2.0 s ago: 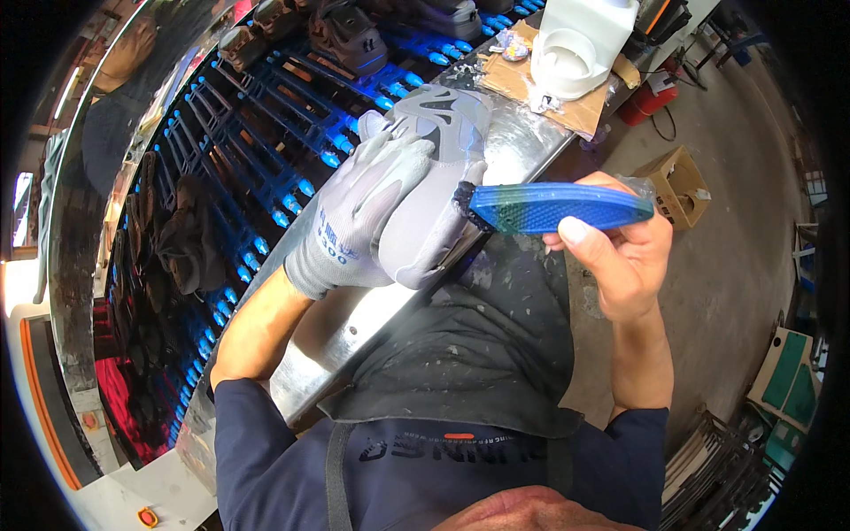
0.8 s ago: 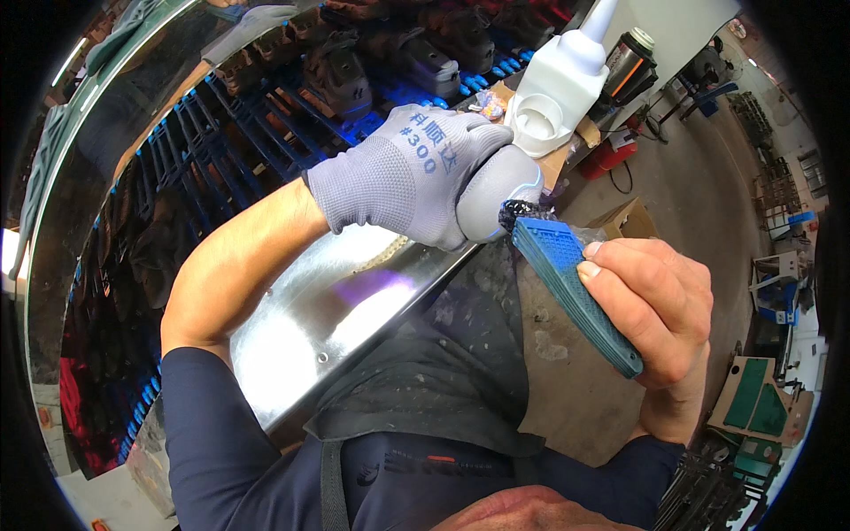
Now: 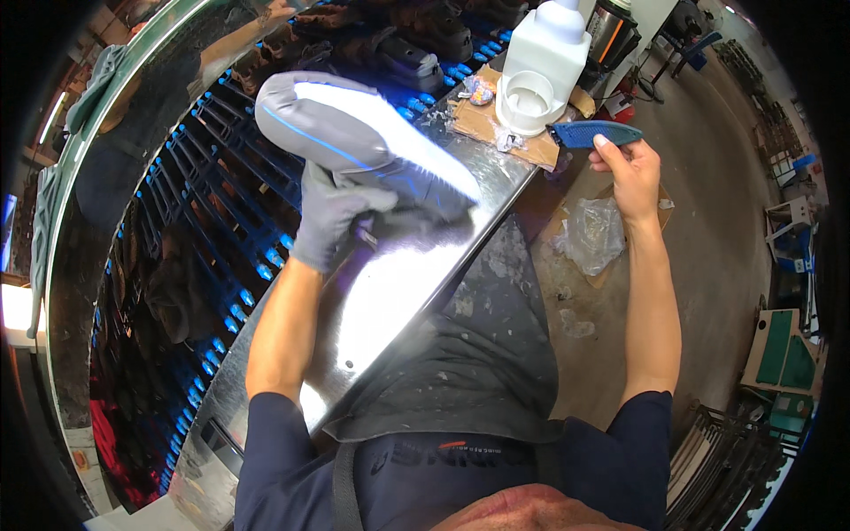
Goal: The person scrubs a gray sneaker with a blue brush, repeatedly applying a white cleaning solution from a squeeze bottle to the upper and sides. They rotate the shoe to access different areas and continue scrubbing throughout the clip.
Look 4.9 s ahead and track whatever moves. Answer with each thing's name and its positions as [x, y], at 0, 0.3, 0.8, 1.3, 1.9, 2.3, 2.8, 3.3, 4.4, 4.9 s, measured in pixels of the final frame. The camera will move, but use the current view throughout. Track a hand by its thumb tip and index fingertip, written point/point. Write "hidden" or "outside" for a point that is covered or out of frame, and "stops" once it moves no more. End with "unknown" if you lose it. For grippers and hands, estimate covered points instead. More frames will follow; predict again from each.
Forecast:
gray sneaker: [361, 143] [403, 179] [401, 218] [400, 224] [409, 236] [408, 238] [414, 234] [410, 230] [421, 224] [420, 218]
blue brush: [594, 134] [577, 100] [546, 96] [569, 102] [527, 160] [530, 145] [525, 183] [511, 182] [509, 181] [509, 213]
left hand: [392, 200]/[368, 141] [319, 178]/[368, 144] [360, 238]/[373, 189] [364, 223]/[380, 189] [353, 254]/[374, 202] [355, 254]/[379, 206] [363, 247]/[385, 198] [373, 221]/[393, 186] [394, 208]/[412, 176] [395, 206]/[408, 172]
right hand: [597, 138]/[595, 134] [576, 106]/[576, 107] [549, 98]/[558, 97] [588, 106]/[577, 108] [544, 162]/[530, 153] [543, 151]/[535, 145] [530, 200]/[530, 177] [515, 198]/[518, 176] [519, 194]/[514, 179] [512, 224]/[516, 210]

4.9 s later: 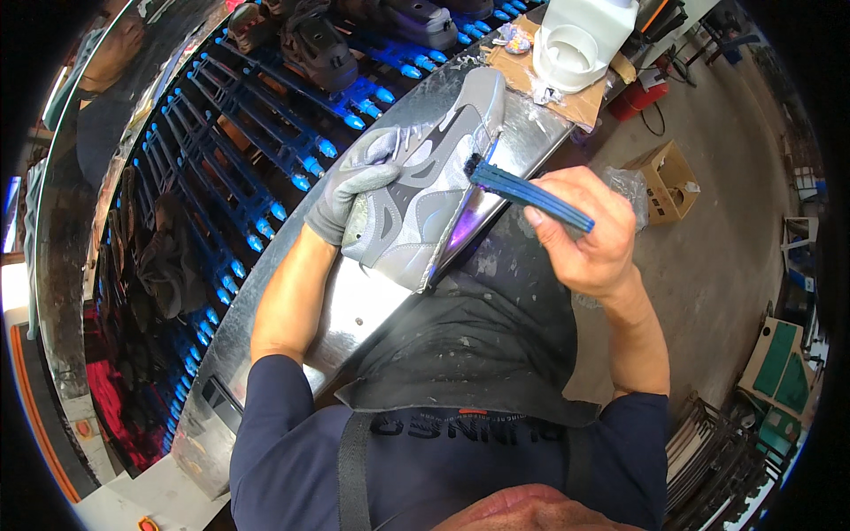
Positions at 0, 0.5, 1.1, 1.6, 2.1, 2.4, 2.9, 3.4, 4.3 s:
gray sneaker: [425, 186] [427, 182] [425, 181] [409, 166] [411, 151] [416, 153] [420, 150] [414, 128] [431, 98]
blue brush: [529, 194] [510, 207] [525, 199] [506, 202] [532, 188] [535, 207] [545, 211] [553, 142] [579, 180]
left hand: [395, 172]/[413, 132] [404, 167]/[426, 127] [398, 153]/[431, 118] [365, 134]/[396, 105] [373, 126]/[386, 87] [385, 120]/[390, 88] [390, 113]/[399, 83] [359, 92]/[375, 69] [377, 38]/[435, 33]
right hand: [531, 206]/[537, 191] [523, 216]/[516, 193] [552, 204]/[533, 183] [505, 220]/[509, 197] [534, 205]/[540, 182] [537, 217]/[539, 190] [563, 215]/[550, 191] [559, 165]/[557, 143] [592, 195]/[589, 151]

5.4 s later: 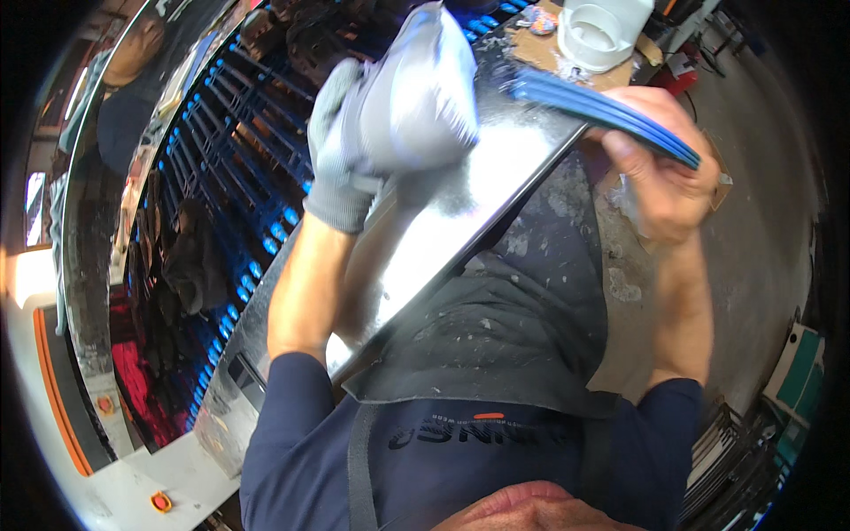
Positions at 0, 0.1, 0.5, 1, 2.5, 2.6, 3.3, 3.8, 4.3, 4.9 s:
gray sneaker: [414, 96] [421, 117] [426, 151] [431, 139] [437, 121] [439, 130] [442, 141] [451, 144] [452, 139] [457, 139]
blue brush: [600, 113] [521, 184] [521, 86] [585, 162] [620, 37] stops
left hand: [369, 90]/[384, 68] [367, 110]/[393, 94] [382, 136]/[407, 125] [365, 95]/[398, 79] [382, 128]/[389, 95] [382, 130]/[394, 100] [391, 127]/[415, 96] [403, 119]/[429, 90] [403, 121]/[426, 91] [413, 118]/[447, 92]
right hand: [605, 148]/[599, 120] [543, 188]/[530, 163] [531, 104]/[537, 87] [594, 186]/[590, 152] [638, 44]/[627, 46] [634, 43]/[624, 46] [598, 96]/[598, 107] [546, 161]/[557, 170] [549, 158]/[545, 165] [490, 201]/[526, 101]

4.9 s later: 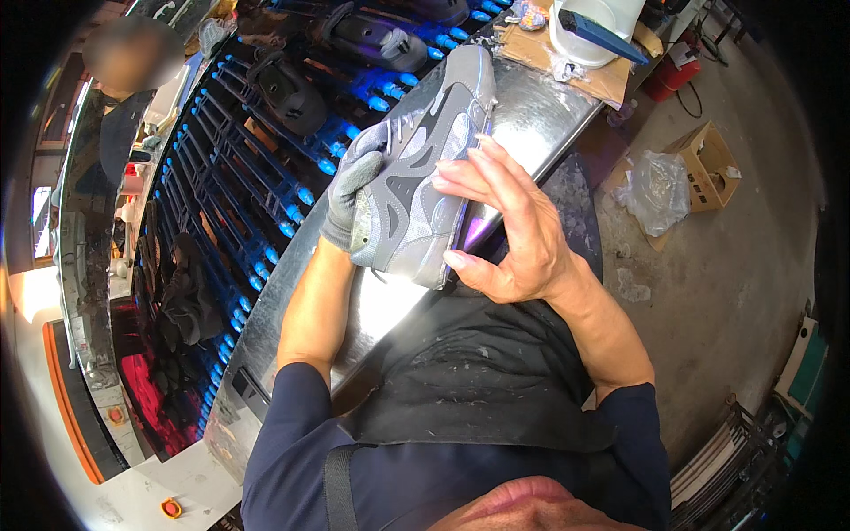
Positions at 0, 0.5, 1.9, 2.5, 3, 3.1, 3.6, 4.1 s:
gray sneaker: [422, 173] [427, 171] hidden hidden hidden hidden [450, 160] [453, 155]
blue brush: [602, 37] [602, 37] [602, 37] [602, 37] [602, 37] [602, 37] [621, 38] [583, 130]
right hand: [449, 249]/[476, 146] [463, 234]/[478, 136] [526, 102]/[523, 65] [509, 107]/[519, 66] [560, 158]/[552, 102] [621, 104]/[605, 88] [637, 41]/[631, 46] [596, 144]/[596, 120]

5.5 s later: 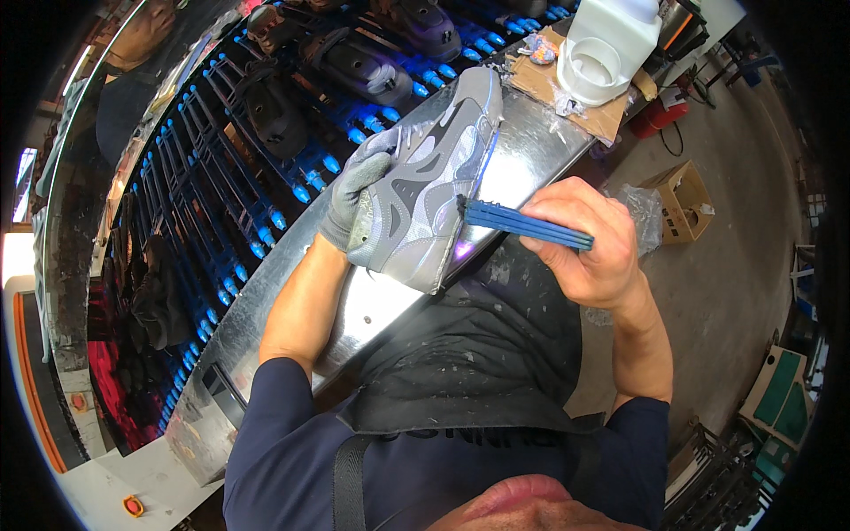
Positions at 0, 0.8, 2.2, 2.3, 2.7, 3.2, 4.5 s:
gray sneaker: [428, 186] [430, 190] [328, 195] [277, 215] hidden hidden hidden
blue brush: [525, 224] [556, 151] [550, 107] [547, 112] [544, 120] [546, 121] [565, 122]
left hand: [389, 156]/[417, 130] [392, 162]/[414, 132] [269, 193]/[295, 149] [224, 220]/[238, 183] [182, 185]/[184, 176] [176, 198]/[176, 192] [349, 244]/[342, 154]
right hand: [524, 236]/[530, 212] [562, 163]/[563, 148] [572, 108]/[563, 111] [567, 111]/[559, 115] [560, 119]/[552, 124] [565, 121]/[561, 126] [569, 126]/[558, 121]

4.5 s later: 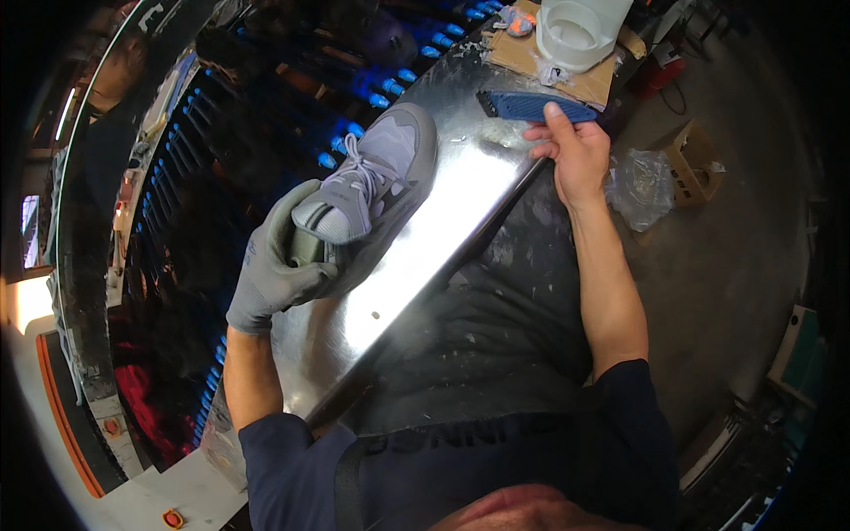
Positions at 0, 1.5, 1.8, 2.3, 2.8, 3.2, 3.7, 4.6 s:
blue brush: [537, 108] [599, 94] [632, 69] [586, 32] [614, 41] [615, 41] [613, 35] [610, 29]
gray sneaker: [361, 196] [360, 71] [363, 152] [372, 214] [369, 202] [371, 201] [390, 162] [405, 198]
left hand: [329, 271]/[314, 183] [405, 117]/[328, 40] [409, 175]/[359, 99] [387, 250]/[348, 185] [378, 253]/[335, 184] [391, 255]/[348, 172] [420, 240]/[400, 179] [377, 251]/[364, 206]
right hand: [545, 110]/[534, 107] [611, 95]/[602, 96] [636, 66]/[633, 70] [586, 31]/[598, 30] [611, 33]/[618, 43] [613, 36]/[618, 46] [611, 32]/[616, 40] [606, 24]/[618, 35]

